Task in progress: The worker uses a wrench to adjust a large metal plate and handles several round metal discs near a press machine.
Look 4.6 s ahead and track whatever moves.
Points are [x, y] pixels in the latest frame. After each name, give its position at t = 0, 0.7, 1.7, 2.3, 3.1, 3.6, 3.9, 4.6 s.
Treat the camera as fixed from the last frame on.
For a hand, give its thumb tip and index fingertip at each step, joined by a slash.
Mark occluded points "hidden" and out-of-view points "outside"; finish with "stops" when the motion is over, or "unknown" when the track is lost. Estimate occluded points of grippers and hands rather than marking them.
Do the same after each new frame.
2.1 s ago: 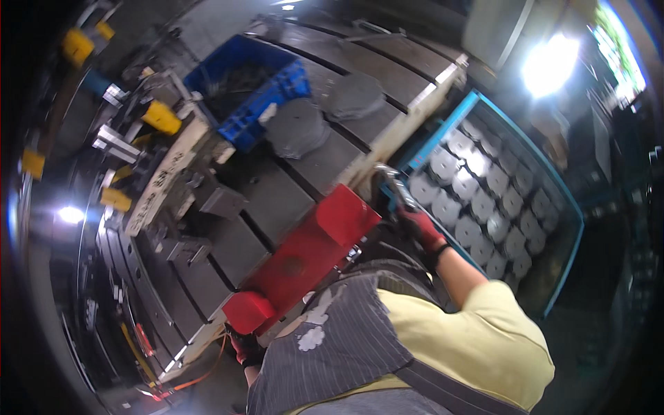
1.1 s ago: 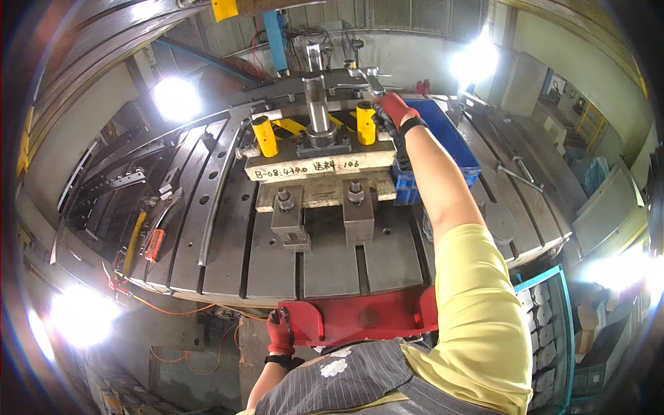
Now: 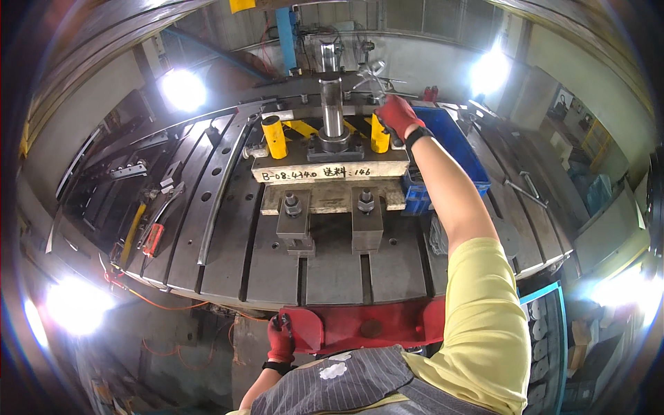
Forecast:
long metal gripping tongs: [378, 86] [503, 171] [527, 314] [452, 312] hidden hidden [476, 321] [443, 145]
round gray metal disc: [371, 72] [478, 131] [508, 239] [508, 239] [508, 239] [508, 239] [508, 239] hidden
left hand: [285, 319]/[286, 317] [282, 321]/[283, 317] [267, 329]/[273, 320] [293, 337]/[293, 324] [285, 332]/[287, 324] [294, 331]/[295, 322] [277, 330]/[280, 323] [287, 318]/[283, 313]
right hand: [378, 106]/[383, 106] [520, 209]/[512, 203] [520, 330]/[513, 333] [448, 329]/[444, 326] [446, 326]/[441, 324] [448, 327]/[445, 322] [468, 333]/[466, 336] [448, 176]/[444, 171]

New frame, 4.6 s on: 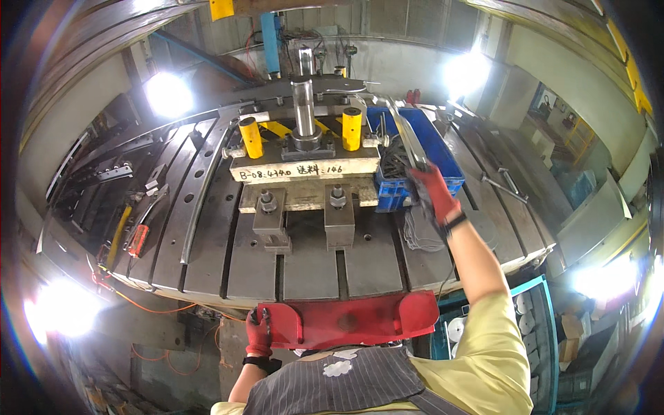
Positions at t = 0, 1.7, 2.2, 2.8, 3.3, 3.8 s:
long metal gripping tongs: [408, 140] [492, 252] [444, 325] hidden hidden hidden
left hand: [266, 313]/[262, 308] [260, 312]/[260, 304] [263, 330]/[265, 321] [273, 325]/[275, 321] stops
right hand: [413, 169]/[410, 164] [503, 273]/[493, 272] [447, 333]/[444, 336] [428, 318]/[425, 319] [429, 320]/[429, 321] [426, 319]/[424, 317]

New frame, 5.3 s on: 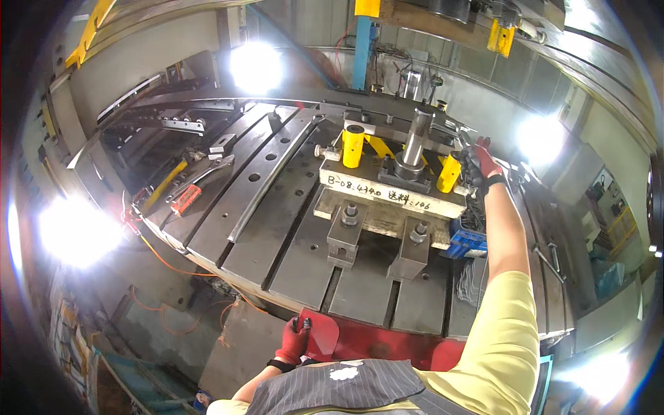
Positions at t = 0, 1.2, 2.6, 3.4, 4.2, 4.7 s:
long metal gripping tongs: [464, 143] [531, 328] hidden hidden [533, 303] [464, 139]
right hand: [473, 143]/[467, 150] [534, 345]/[530, 343] [443, 366]/[441, 366] [441, 366]/[439, 361] [517, 331]/[514, 327] [476, 147]/[471, 151]

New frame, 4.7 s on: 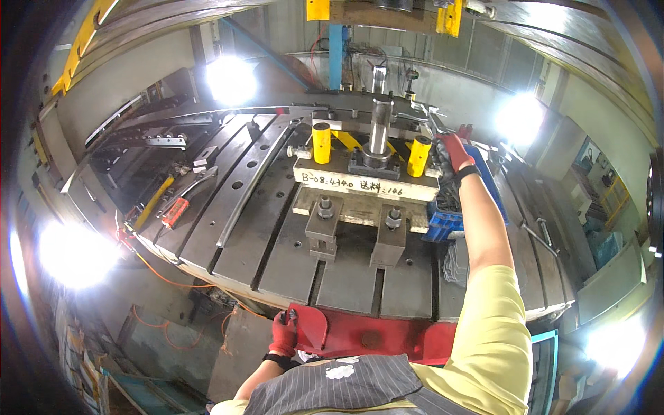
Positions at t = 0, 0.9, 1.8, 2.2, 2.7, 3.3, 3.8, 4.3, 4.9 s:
long metal gripping tongs: [435, 122] [531, 220] [466, 258] [437, 257] [383, 251] [489, 370] hidden hidden hidden
round gray metal disc: hidden [515, 174] hidden hidden [515, 273] stops
left hand: [294, 316]/[292, 314] [290, 314]/[293, 310] [325, 302]/[329, 303] [296, 316]/[299, 317] [285, 299]/[288, 298] [281, 325]/[289, 316] [288, 328]/[294, 325] [296, 333]/[299, 322] [293, 327]/[297, 320]
right hand: [448, 129]/[442, 133] [541, 258]/[533, 256] [476, 271]/[472, 262] [414, 302]/[412, 296] [393, 293]/[393, 286] [476, 378]/[476, 373] [445, 357]/[442, 355] stops

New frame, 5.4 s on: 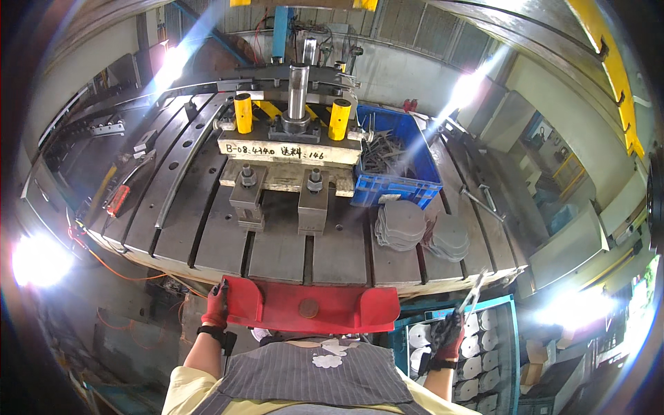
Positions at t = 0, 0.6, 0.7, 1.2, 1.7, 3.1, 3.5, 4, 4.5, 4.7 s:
long metal gripping tongs: [469, 299] [370, 94] [356, 79] [336, 69] [462, 167] hidden hidden hidden [405, 314] [443, 329]
round gray metal disc: hidden hidden hidden hidden [440, 128] [451, 234] stops
left hand: [222, 286]/[226, 285] [230, 291]/[231, 289] [232, 292]/[231, 288] [235, 295]/[231, 290] [228, 290]/[229, 287] [225, 303]/[234, 296] [234, 305]/[237, 296] [230, 303]/[236, 297] [221, 300]/[223, 296] [218, 292]/[219, 284]
right hand: [459, 312]/[451, 315] [374, 114]/[371, 117] [362, 92]/[359, 96] [357, 77]/[353, 82] [473, 193]/[468, 196] [385, 318]/[384, 320] [390, 322]/[386, 319] [384, 315]/[383, 318] [408, 321]/[403, 325] [445, 331]/[436, 332]

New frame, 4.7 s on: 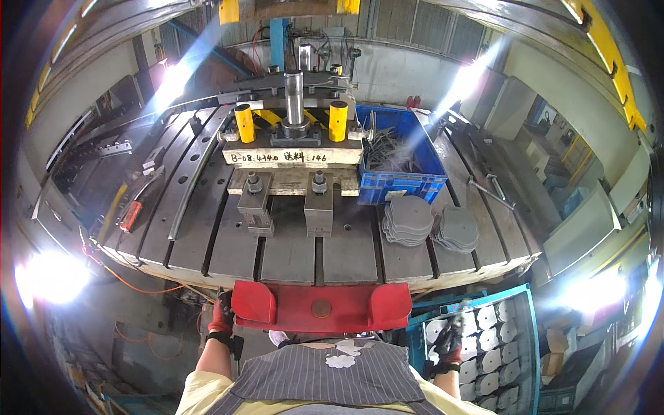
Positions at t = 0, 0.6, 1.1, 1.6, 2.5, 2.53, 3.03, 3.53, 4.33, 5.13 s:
long metal gripping tongs: [456, 320] [389, 136] [339, 89] [343, 90] [473, 248] [474, 248] [488, 288] [442, 326] hidden hidden
round gray metal disc: hidden hidden hidden [336, 69] [456, 221] stops
left hand: [228, 299]/[230, 292] [239, 292]/[241, 292] [241, 293]/[242, 296] [243, 298]/[240, 296] [232, 292]/[234, 289] [232, 292]/[234, 289] [231, 288]/[232, 285] [234, 285]/[235, 285] [251, 298]/[252, 292] [260, 310]/[255, 297]
right hand: [458, 322]/[449, 324] [399, 166]/[396, 162] [339, 104]/[338, 112] [341, 116]/[341, 115] [478, 275]/[476, 273] [481, 272]/[479, 271] [469, 313]/[458, 303] [440, 326]/[438, 326] [401, 317]/[402, 321] [409, 312]/[407, 315]

